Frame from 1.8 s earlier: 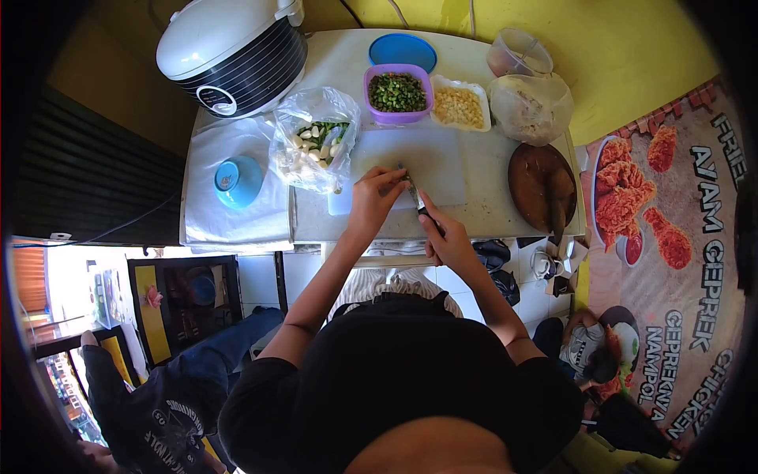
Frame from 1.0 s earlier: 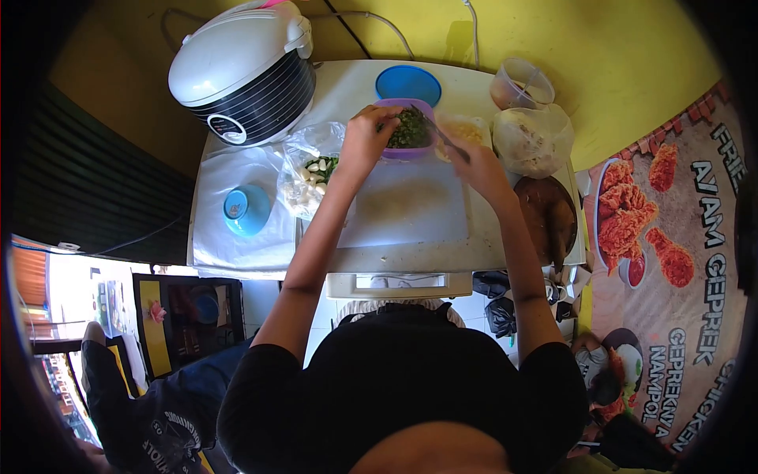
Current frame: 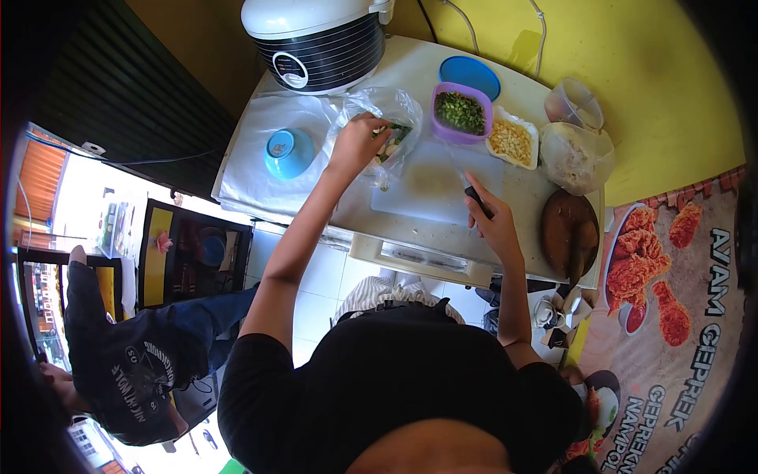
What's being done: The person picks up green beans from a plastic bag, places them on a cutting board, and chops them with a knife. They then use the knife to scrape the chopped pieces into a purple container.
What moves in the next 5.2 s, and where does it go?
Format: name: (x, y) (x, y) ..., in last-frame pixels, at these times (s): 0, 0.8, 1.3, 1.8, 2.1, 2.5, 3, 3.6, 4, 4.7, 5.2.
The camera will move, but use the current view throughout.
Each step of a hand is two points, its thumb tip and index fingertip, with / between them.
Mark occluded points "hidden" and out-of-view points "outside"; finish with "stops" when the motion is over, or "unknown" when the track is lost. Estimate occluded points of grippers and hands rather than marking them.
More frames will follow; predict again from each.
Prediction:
black-handled knife: (467, 186) (466, 192) (459, 190) (464, 194) (462, 196) (463, 193) (464, 213) (459, 209) stops
green bean: hidden hidden hidden hidden (362, 148) (401, 174) (440, 188) stops
left hand: (389, 133)/(388, 126) (379, 142)/(380, 132) (361, 144)/(365, 123) (358, 157)/(351, 142) (358, 151)/(347, 145) (394, 184)/(398, 173) (434, 196)/(433, 188) stops
right hand: (466, 201)/(467, 173) (467, 210)/(468, 182) (460, 210)/(460, 181) (464, 214)/(465, 184) (463, 214)/(463, 185) (465, 212)/(464, 185) (465, 231)/(466, 200) (462, 235)/(460, 204) (457, 229)/(455, 197) (459, 237)/(460, 205) (460, 233)/(457, 203)

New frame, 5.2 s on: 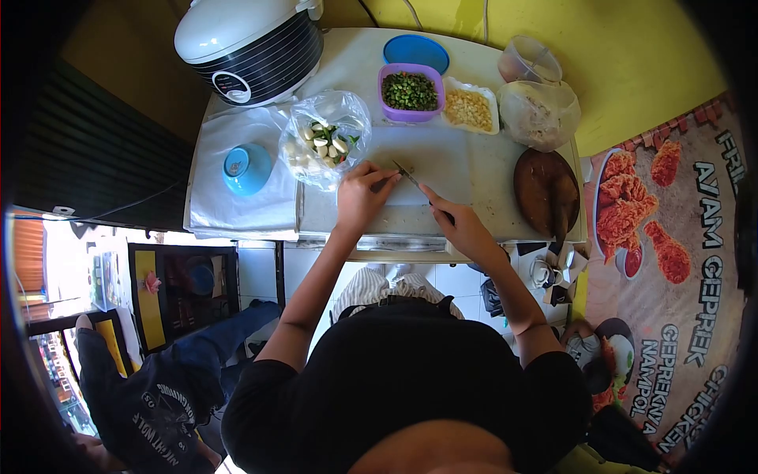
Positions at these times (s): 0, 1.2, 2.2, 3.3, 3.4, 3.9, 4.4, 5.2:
black-handled knife: (424, 193) (419, 196) (419, 199) (429, 197) (433, 190) (432, 188) (439, 190) (425, 199)
green bean: hidden hidden hidden hidden hidden (317, 134) (355, 165) (399, 176)
left hand: (397, 179)/(394, 173) (390, 178)/(388, 168) (391, 178)/(387, 171) (340, 162)/(335, 149) (322, 165)/(315, 155) (309, 139)/(306, 133) (350, 173)/(347, 169) (395, 183)/(388, 181)
right hand: (431, 213)/(422, 184) (425, 216)/(420, 184) (425, 222)/(418, 193) (433, 211)/(427, 184) (438, 206)/(432, 180) (436, 200)/(430, 173) (442, 204)/(437, 175) (430, 217)/(424, 186)

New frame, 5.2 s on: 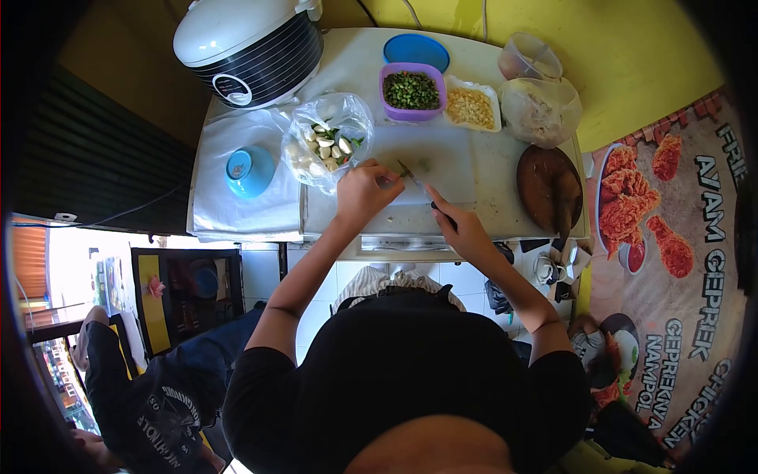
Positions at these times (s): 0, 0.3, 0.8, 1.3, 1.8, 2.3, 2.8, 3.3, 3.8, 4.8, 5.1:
black-handled knife: (429, 198) (425, 195) (425, 192) (420, 197) (417, 194) (422, 200) (414, 195) (448, 176) (424, 186) (422, 183) (429, 190)
left hand: (399, 183)/(391, 181) (398, 186)/(394, 180) (397, 184)/(391, 181) (395, 185)/(390, 181) (395, 185)/(390, 181) (394, 185)/(388, 178) (395, 185)/(389, 178) (406, 169)/(410, 159) (313, 155)/(313, 145) (321, 134)/(319, 131) (336, 137)/(328, 132)
right hand: (434, 216)/(428, 184) (431, 218)/(425, 186) (431, 210)/(425, 179) (427, 221)/(419, 189) (426, 216)/(416, 183) (428, 219)/(421, 188) (423, 216)/(414, 186) (449, 195)/(448, 164) (431, 204)/(423, 176) (426, 201)/(421, 172) (433, 208)/(426, 180)

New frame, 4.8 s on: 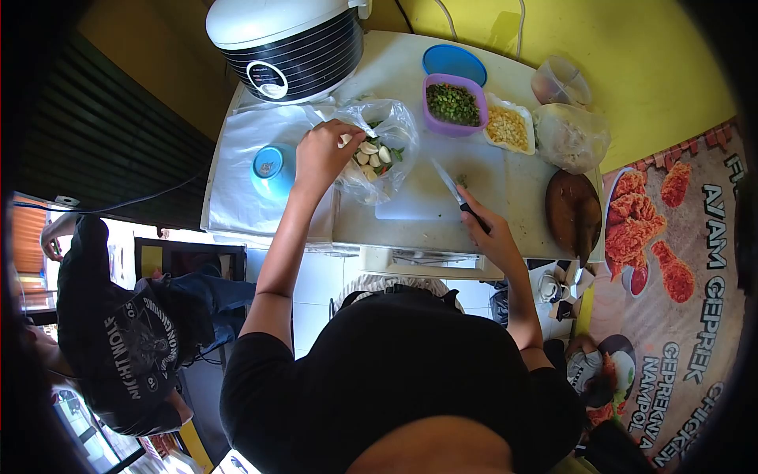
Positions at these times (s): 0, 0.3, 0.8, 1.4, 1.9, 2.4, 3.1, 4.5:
black-handled knife: (461, 200) (466, 208) (470, 218) (466, 211) (465, 211) (462, 213) (462, 214) hidden
green bean: hidden hidden (374, 136) (417, 180) (438, 189) (441, 192) (440, 192) hidden
left hand: (362, 139)/(359, 136) (376, 144)/(367, 138) (375, 142)/(365, 140) (405, 185)/(410, 174) (434, 196)/(432, 188) (434, 200)/(430, 193) (435, 199)/(429, 193) (409, 176)/(408, 162)
right hand: (463, 219)/(460, 189) (469, 226)/(464, 197) (475, 235)/(465, 210) (469, 227)/(461, 199) stops

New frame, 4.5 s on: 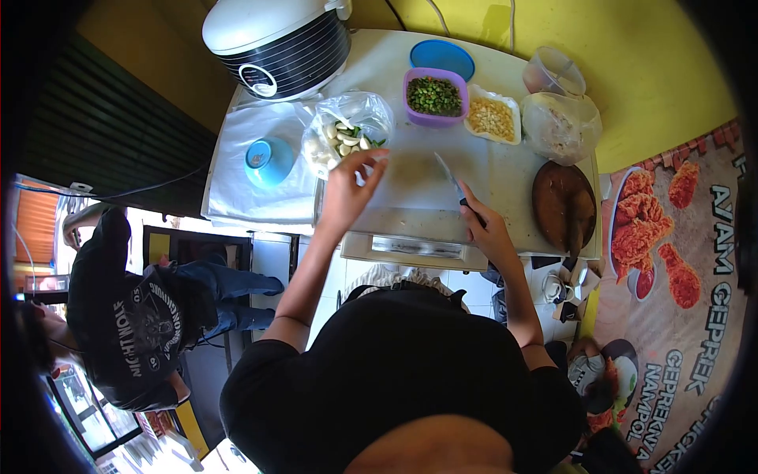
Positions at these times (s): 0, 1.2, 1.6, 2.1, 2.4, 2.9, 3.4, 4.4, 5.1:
green bean: hidden (358, 134) (352, 145) (423, 179) stops
left hand: (383, 165)/(383, 152) (358, 134)/(346, 133) (353, 148)/(343, 147) (421, 186)/(413, 183) (420, 185)/(413, 181) (416, 184)/(414, 177) (417, 185)/(414, 178) stops

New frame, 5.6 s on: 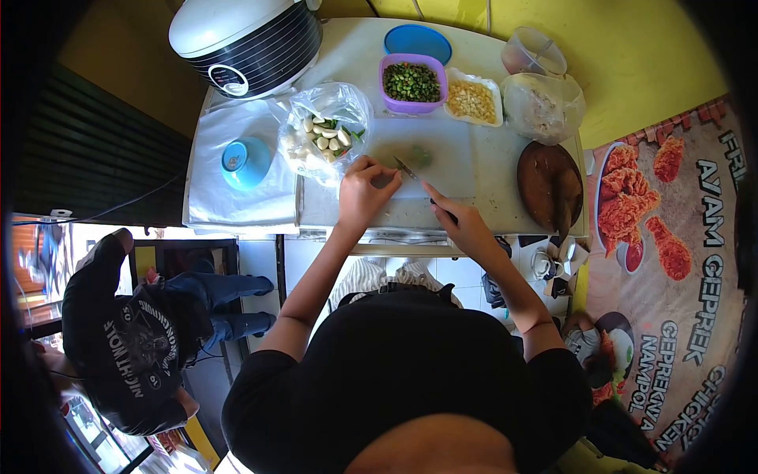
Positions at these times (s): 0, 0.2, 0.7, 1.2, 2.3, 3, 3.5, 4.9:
black-handled knife: (426, 192) (422, 189) (428, 196) (426, 197) (449, 182) (431, 183) (430, 173) (432, 185)
green bean: (402, 169) (400, 168) (400, 166) (397, 168) (413, 158) hidden hidden hidden
left hand: (396, 176)/(390, 170) (396, 175)/(389, 171) (394, 172)/(389, 168) (393, 174)/(389, 167) (409, 167)/(409, 159) (321, 155)/(316, 144) (312, 152)/(306, 144) (397, 172)/(390, 171)
right hand: (434, 211)/(425, 181) (430, 210)/(421, 180) (434, 214)/(424, 184) (431, 214)/(421, 184) (452, 200)/(449, 168) (439, 199)/(429, 169) (443, 188)/(428, 162) (437, 202)/(429, 172)

